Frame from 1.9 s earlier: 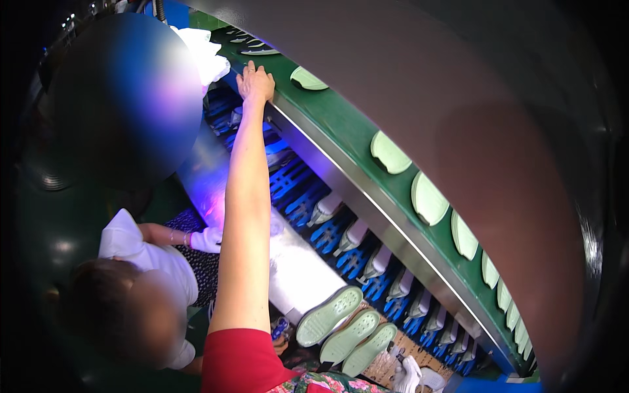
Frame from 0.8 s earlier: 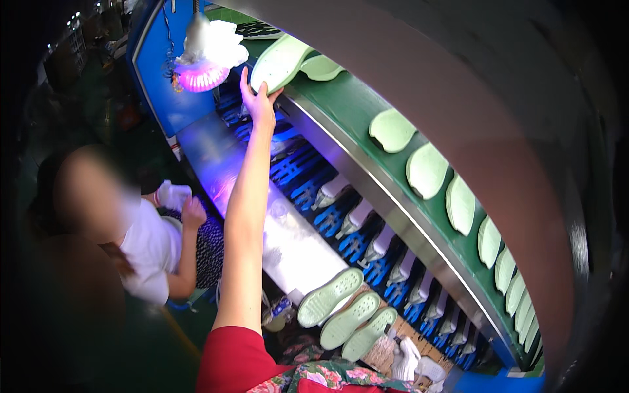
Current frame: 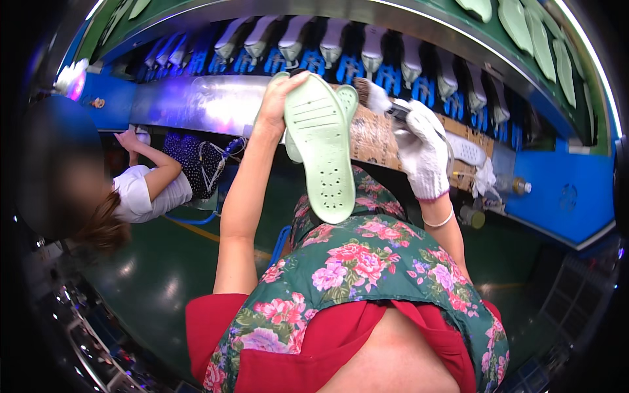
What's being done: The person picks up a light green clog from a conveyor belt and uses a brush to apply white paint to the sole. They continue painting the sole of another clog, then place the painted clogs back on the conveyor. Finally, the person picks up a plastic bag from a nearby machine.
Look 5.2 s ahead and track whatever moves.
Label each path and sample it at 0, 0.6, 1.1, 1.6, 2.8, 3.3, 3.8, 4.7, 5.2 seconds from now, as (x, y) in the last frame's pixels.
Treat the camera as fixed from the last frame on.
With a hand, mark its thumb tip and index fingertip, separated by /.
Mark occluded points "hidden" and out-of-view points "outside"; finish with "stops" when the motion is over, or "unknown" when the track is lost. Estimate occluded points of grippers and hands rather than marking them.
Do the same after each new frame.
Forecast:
light green shoe sole: (320, 145) (348, 132) (360, 138) (332, 114) (305, 78) (341, 89) (337, 96) (330, 115) (335, 120)
brush with feed hose: (391, 106) (370, 103) (381, 86) (329, 133) (315, 157) (320, 145) (367, 109) (347, 98) (337, 99)
left hand: (303, 73)/(315, 78) (305, 110)/(369, 107) (322, 117)/(376, 119) (291, 102)/(343, 92) (266, 62)/(334, 64) (312, 44)/(365, 70) (326, 75)/(353, 81) (289, 122)/(330, 108) (308, 130)/(345, 116)
right hand: (414, 118)/(410, 101) (376, 118)/(379, 104) (386, 105)/(388, 95) (342, 158)/(333, 146) (326, 184)/(315, 177) (333, 171)/(323, 165) (378, 120)/(380, 111) (360, 125)/(360, 111) (349, 125)/(350, 109)

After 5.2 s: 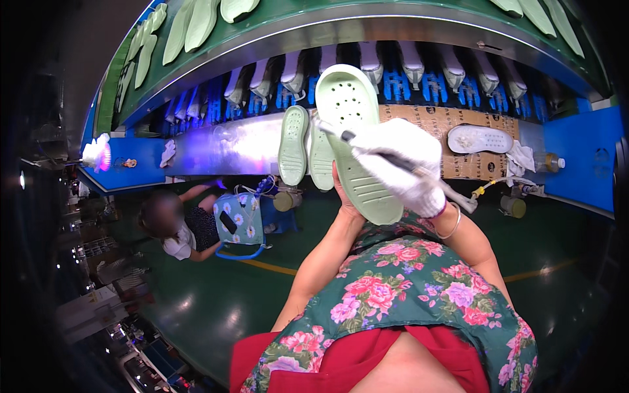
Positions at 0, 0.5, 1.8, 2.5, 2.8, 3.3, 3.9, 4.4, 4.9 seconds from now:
light green shoe sole: (356, 143) (342, 124) (325, 115) (344, 114) (342, 115) (381, 139) (362, 151) (273, 165) (277, 156)
brush with feed hose: (348, 137) (341, 134) (341, 199) (348, 183) (351, 187) (409, 118) (377, 110) (377, 157) (397, 165)
left hand: (332, 161)/(365, 138) (315, 146)/(349, 119) (275, 105)/(351, 90) (297, 87)/(361, 80) (295, 93)/(360, 79) (345, 127)/(391, 122) (335, 147)/(373, 136) (263, 170)/(277, 150) (269, 172)/(285, 151)
right hand: (366, 158)/(362, 145) (359, 164)/(350, 153) (361, 215)/(352, 214) (369, 210)/(356, 205) (370, 206)/(364, 202) (423, 127)/(420, 117) (394, 127)/(382, 122) (389, 155)/(387, 148) (405, 166)/(406, 158)

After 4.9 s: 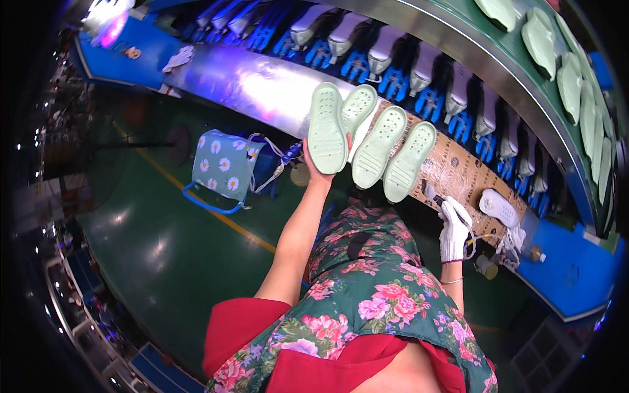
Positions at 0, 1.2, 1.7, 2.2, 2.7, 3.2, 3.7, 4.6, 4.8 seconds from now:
light green shoe sole: (327, 128) (348, 135) stops
brush with feed hose: (438, 199) (483, 213) (493, 226) (496, 221) (492, 222) (503, 216) (506, 179) (480, 251) (493, 233)
green sneaker upper with white stitched bottom: hidden hidden hidden (499, 123) (498, 118) (499, 128) (466, 169) (462, 182) (466, 196)
left hand: (302, 138)/(330, 123) (429, 161)/(434, 171) (473, 145)/(476, 154) (488, 127)/(492, 136) (496, 127)/(502, 131) (494, 137)/(497, 139) (458, 177)/(458, 188) (450, 198)/(450, 198) (454, 197)/(457, 202)
right hand: (446, 205)/(449, 198) (491, 223)/(490, 217) (499, 233)/(495, 229) (498, 230)/(496, 225) (494, 231)/(492, 226) (504, 227)/(504, 220) (501, 192)/(510, 186) (484, 251)/(483, 246) (499, 233)/(496, 228)

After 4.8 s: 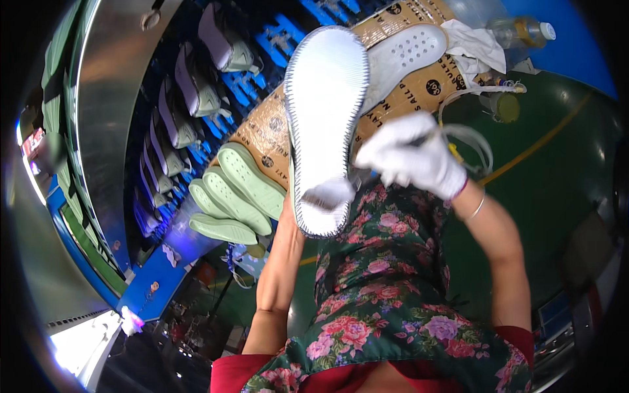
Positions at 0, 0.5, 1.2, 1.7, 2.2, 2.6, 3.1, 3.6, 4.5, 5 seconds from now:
brush with feed hose: (356, 181) (338, 189) (340, 209) (339, 212) (368, 143) (422, 75) (368, 131) (347, 141) (387, 115) (354, 119)
green sneaker upper with white stitched bottom: (324, 130) (319, 159) (321, 161) (333, 165) (332, 169) (350, 173) (341, 178) (333, 183) (319, 192) (335, 185)
left hand: (309, 161)/(326, 149) (305, 174)/(326, 168) (303, 176)/(331, 171) (312, 190)/(345, 186) (315, 203)/(359, 199) (326, 202)/(367, 202) (315, 202)/(348, 198) (312, 205)/(346, 203) (300, 217)/(314, 211) (318, 204)/(338, 194)
right hand: (376, 155)/(364, 155) (368, 169)/(358, 158) (382, 249)/(355, 232) (376, 236)/(363, 220) (386, 166)/(392, 152) (444, 104)/(447, 82) (399, 180)/(387, 149) (385, 177)/(368, 157) (419, 164)/(411, 142) (386, 151)/(374, 131)

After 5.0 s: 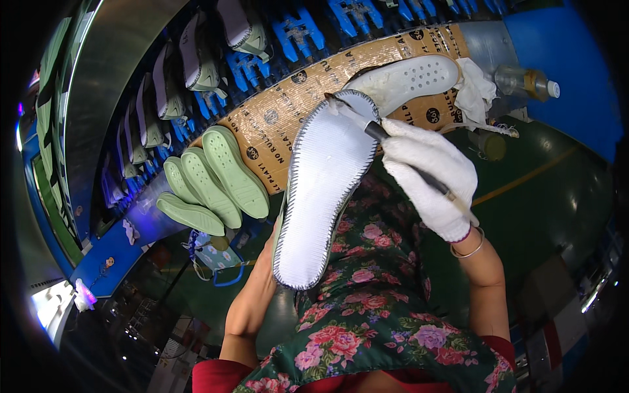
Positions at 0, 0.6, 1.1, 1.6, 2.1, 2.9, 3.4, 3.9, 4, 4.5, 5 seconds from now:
brush with feed hose: (371, 128) (373, 144) (364, 214) (373, 168) (418, 125) (428, 153) (409, 119) (376, 105) (375, 103) (375, 98) (326, 110)
green sneaker upper with white stitched bottom: (320, 189) (328, 180) (318, 165) (328, 165) (311, 153) outside outside stops
green sneaker upper with white stitched bottom: (242, 28) (242, 28) (242, 28) (242, 28) (242, 28) (242, 28) (242, 28) (242, 28) (242, 28) (232, 21) (246, 135)
left hand: (300, 205)/(320, 198) (308, 216)/(285, 174) (282, 187)/(286, 167) (304, 177)/(318, 168) (301, 177)/(308, 168) outside outside (267, 53)/(249, 60) (265, 52)/(247, 62) (247, 32)/(234, 33) (264, 183)/(228, 174)
right hand: (394, 165)/(389, 144) (378, 193)/(371, 173) (395, 240)/(388, 227) (398, 149)/(385, 144) (467, 131)/(454, 109) (446, 168)/(447, 154) (418, 146)/(423, 132) (383, 156)/(374, 133) (380, 154)/(373, 132) (399, 118)/(404, 103) (361, 95)/(341, 96)

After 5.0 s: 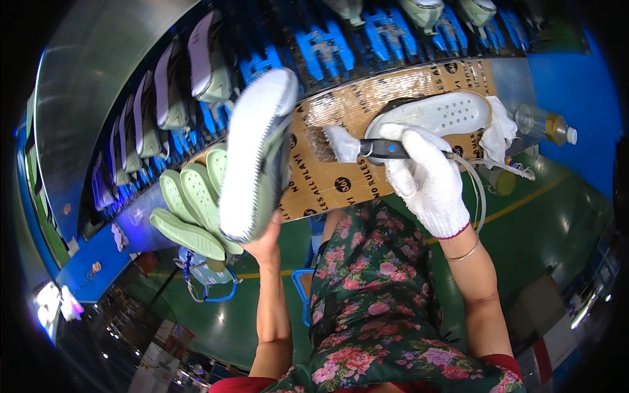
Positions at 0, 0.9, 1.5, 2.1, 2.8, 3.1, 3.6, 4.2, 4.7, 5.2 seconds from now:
brush with feed hose: (368, 148) (316, 160) (309, 185) (290, 242) (383, 192) (398, 169) (396, 172) (353, 149) (360, 158) (314, 219)
green sneaker upper with white stitched bottom: (258, 157) (289, 201) (285, 207) (294, 203) (262, 171) (223, 59) (259, 23) (257, 29) stops
green sneaker upper with numbered white bottom: (208, 61) (208, 61) (208, 61) (208, 61) (208, 61) (208, 61) (208, 61) (208, 59) (199, 97) (281, 194)
left hand: (276, 213)/(234, 199) (298, 247)/(269, 224) (295, 250)/(266, 226) (299, 250)/(270, 228) (288, 227)/(260, 206) (274, 71)/(242, 71) (298, 24)/(260, 32) (232, 70)/(212, 74) (186, 133)/(195, 125) (299, 245)/(256, 232)
right hand: (409, 138)/(385, 134) (318, 133)/(317, 129) (319, 171)/(316, 162) (304, 236)/(300, 232) (416, 179)/(401, 170) (429, 172)/(420, 160) (421, 178)/(415, 168) (363, 193)/(359, 167) (372, 197)/(371, 172) (341, 260)/(315, 250)

